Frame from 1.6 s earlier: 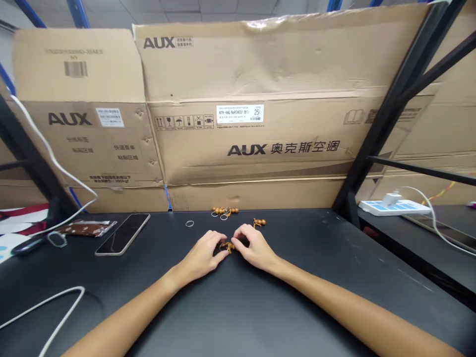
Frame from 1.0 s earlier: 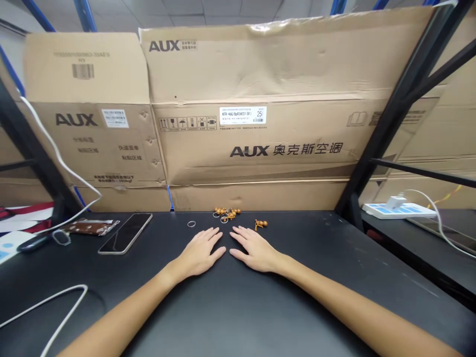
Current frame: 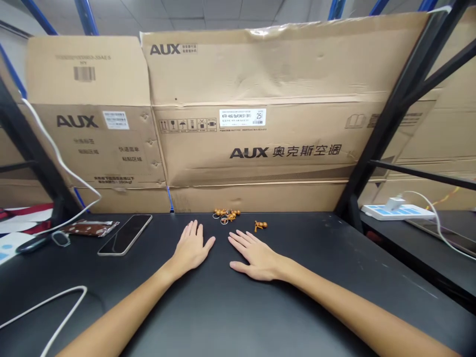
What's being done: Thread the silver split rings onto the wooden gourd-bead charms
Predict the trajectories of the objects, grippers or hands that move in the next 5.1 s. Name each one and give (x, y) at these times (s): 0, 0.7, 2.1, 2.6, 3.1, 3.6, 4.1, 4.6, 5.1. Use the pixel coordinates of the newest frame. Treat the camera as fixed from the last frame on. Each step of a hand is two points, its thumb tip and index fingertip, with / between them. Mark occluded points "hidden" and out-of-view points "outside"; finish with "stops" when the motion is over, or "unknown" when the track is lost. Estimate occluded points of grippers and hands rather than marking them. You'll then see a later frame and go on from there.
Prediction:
wooden gourd-bead charm: (261, 225) (261, 225) (234, 244) (234, 244) (233, 243) (236, 243) (237, 245) stops
left hand: (214, 239)/(202, 226) (214, 239)/(207, 228) (219, 244)/(221, 247) (219, 241)/(220, 248) (224, 240)/(223, 251) (226, 240)/(222, 252) stops

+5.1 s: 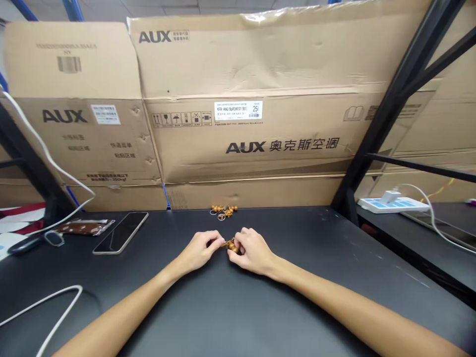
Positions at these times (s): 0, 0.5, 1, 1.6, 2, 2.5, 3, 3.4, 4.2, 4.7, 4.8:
right hand: (232, 250)/(240, 252) (232, 248)/(240, 253) (233, 245)/(236, 245) (233, 241)/(228, 241) (235, 243)/(232, 242) (232, 243)/(232, 244) (231, 243)/(231, 245) (229, 244)/(231, 244) (230, 248)/(228, 249) (232, 244)/(229, 243) (232, 244)/(229, 244)

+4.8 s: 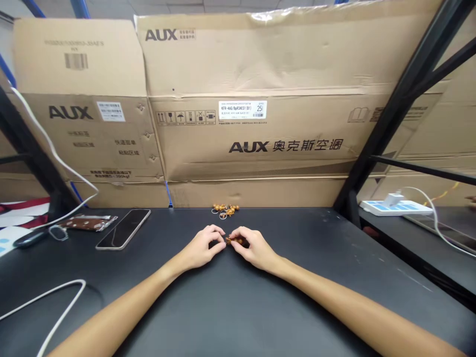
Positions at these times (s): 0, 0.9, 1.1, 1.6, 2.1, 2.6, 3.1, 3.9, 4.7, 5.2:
wooden gourd-bead charm: (235, 240) (235, 240) (235, 239) (235, 242) (234, 241) (229, 237) (226, 214) stops
silver split ring: (225, 240) (227, 242) (226, 241) (226, 242) (225, 242) (223, 241) (216, 215) stops
left hand: (225, 244)/(224, 249) (227, 248)/(227, 250) (226, 246)/(227, 250) (225, 245)/(227, 248) (227, 247)/(227, 249) (226, 246)/(225, 247) (216, 243)/(218, 228) (220, 253)/(221, 229) unknown
right hand: (234, 242)/(231, 242) (232, 244)/(226, 240) (233, 241)/(228, 238) (232, 245)/(226, 241) (232, 244)/(227, 239) (234, 238)/(235, 236) (238, 243)/(235, 226) stops

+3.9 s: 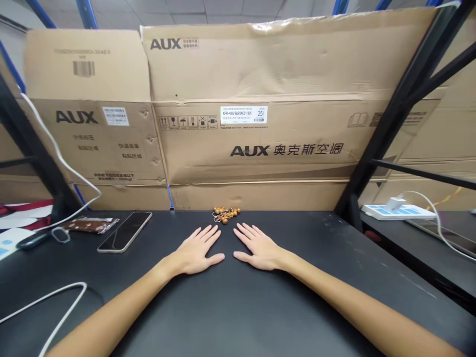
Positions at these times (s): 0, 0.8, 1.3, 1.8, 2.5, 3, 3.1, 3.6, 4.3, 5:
wooden gourd-bead charm: (227, 217) (227, 217) (227, 217) (227, 217) (233, 231) (236, 241) (235, 241) (236, 238) stops
silver split ring: (217, 218) (217, 218) (217, 218) (221, 225) (227, 236) (230, 246) (229, 245) (229, 242) stops

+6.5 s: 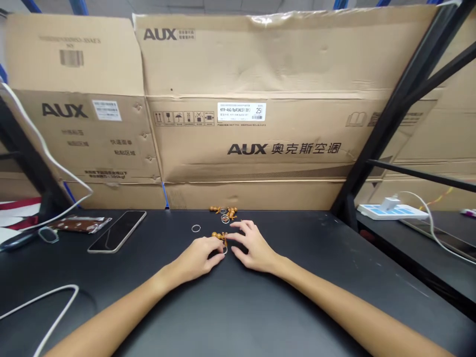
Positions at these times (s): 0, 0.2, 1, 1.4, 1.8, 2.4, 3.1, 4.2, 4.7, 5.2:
wooden gourd-bead charm: (219, 237) (221, 239) (229, 247) (228, 247) (230, 246) (237, 238) hidden (262, 238) stops
silver split ring: (224, 249) (224, 253) (226, 251) (225, 250) (226, 249) (222, 247) hidden (201, 229) stops
wooden gourd charm with ring: (232, 212) (232, 212) (232, 212) (232, 212) (232, 212) (232, 212) (232, 212) (231, 236) (231, 242) (231, 246)
wooden gourd charm with ring: (227, 215) (227, 215) (227, 215) (227, 215) (227, 215) (227, 215) (227, 216) (232, 229) (231, 232) (231, 232)
left hand: (223, 255)/(224, 256) (224, 256)/(225, 261) (225, 255)/(224, 259) (224, 253)/(224, 256) (224, 252)/(225, 256) (220, 248)/(221, 253) (230, 232)/(230, 222) (221, 254)/(222, 239) (222, 255)/(227, 245) (221, 254)/(227, 248)
right hand: (235, 247)/(226, 238) (231, 251)/(224, 248) (232, 247)/(232, 251) (231, 246)/(233, 251) (232, 244)/(233, 250) (237, 237)/(237, 241) (237, 236)/(236, 228) (235, 245)/(232, 246) (234, 245)/(232, 250) (235, 247)/(234, 251)

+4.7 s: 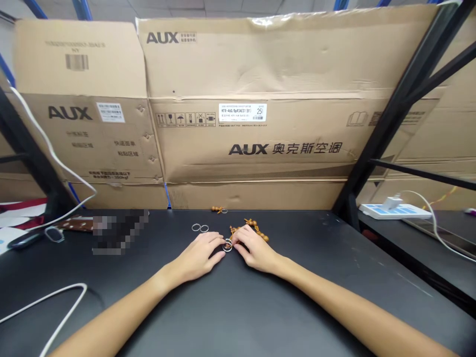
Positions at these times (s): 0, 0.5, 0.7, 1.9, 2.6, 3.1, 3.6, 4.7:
wooden gourd charm with ring: (233, 241) (233, 245) (234, 246) (233, 243) (234, 248) stops
wooden gourd charm with ring: (233, 231) (233, 232) (233, 232) (230, 234) (227, 239) (227, 240) (227, 235) (229, 235)
left hand: (224, 254)/(229, 245) (224, 253)/(230, 247) (223, 253)/(229, 245) (222, 252)/(227, 249) (221, 242)/(220, 248) (225, 249)/(225, 255) (223, 246)/(221, 245) (222, 238)/(224, 248)
right hand: (236, 244)/(234, 249) (237, 246)/(236, 250) (238, 247)/(238, 251) (235, 242)/(236, 247) (232, 241)/(234, 248) (232, 239)/(233, 246) (233, 235)/(235, 242) (228, 252)/(224, 249)

